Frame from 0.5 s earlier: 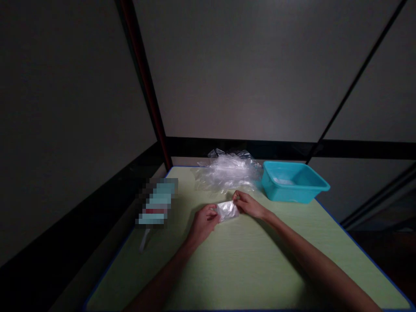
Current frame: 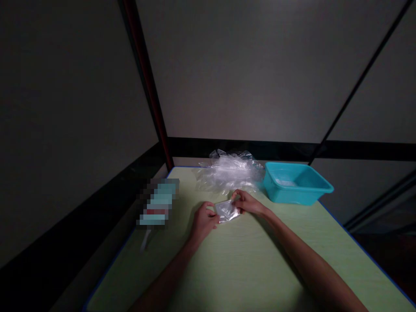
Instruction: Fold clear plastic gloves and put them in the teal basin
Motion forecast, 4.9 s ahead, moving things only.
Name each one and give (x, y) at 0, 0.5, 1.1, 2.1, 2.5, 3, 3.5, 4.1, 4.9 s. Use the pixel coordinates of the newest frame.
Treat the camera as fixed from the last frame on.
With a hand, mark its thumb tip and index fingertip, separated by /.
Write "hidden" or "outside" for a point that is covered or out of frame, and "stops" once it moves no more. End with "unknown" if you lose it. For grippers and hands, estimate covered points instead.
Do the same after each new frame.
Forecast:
left hand: (219, 217)/(215, 207) (218, 216)/(214, 206) (219, 214)/(213, 205) (228, 228)/(225, 209) (230, 230)/(224, 209) (232, 234)/(225, 210) unknown
right hand: (233, 204)/(232, 199) (232, 202)/(234, 197) (223, 226)/(219, 206) (223, 231)/(222, 205) stops

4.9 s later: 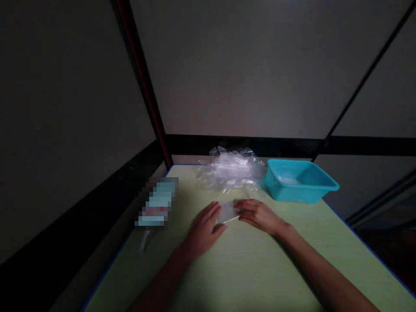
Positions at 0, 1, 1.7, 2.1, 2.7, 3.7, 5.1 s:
left hand: (223, 226)/(222, 208) (223, 226)/(222, 208) (220, 220)/(224, 210) (221, 211)/(218, 217) (221, 208)/(218, 212) (223, 217)/(223, 205) (223, 216)/(219, 197)
right hand: (239, 221)/(233, 216) (238, 218)/(232, 217) (238, 210)/(239, 213) (238, 204)/(238, 204) (230, 216)/(226, 206) (230, 218)/(225, 208) (231, 218)/(226, 197)

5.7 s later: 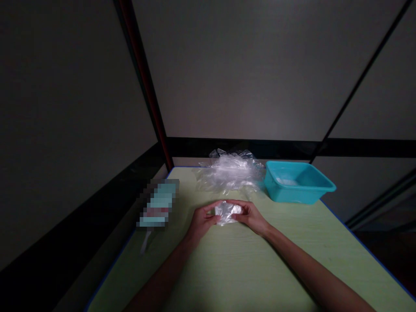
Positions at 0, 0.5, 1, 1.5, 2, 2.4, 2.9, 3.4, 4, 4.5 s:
folded clear plastic glove: (228, 213) (228, 213) (229, 212) (230, 231) (228, 218) (230, 202) (218, 217) (224, 222) stops
left hand: (223, 218)/(222, 202) (223, 218)/(220, 199) (225, 218)/(213, 193) (226, 220)/(224, 205) (222, 215)/(217, 200) (219, 209)/(229, 209) (214, 209)/(223, 204) (221, 213)/(228, 205) stops
right hand: (231, 218)/(226, 202) (231, 219)/(226, 200) (234, 218)/(230, 193) (238, 233)/(225, 202) (234, 216)/(230, 199) (241, 202)/(240, 190) (236, 215)/(230, 201) (231, 209)/(228, 218) (230, 208)/(230, 221) (229, 211)/(231, 213)

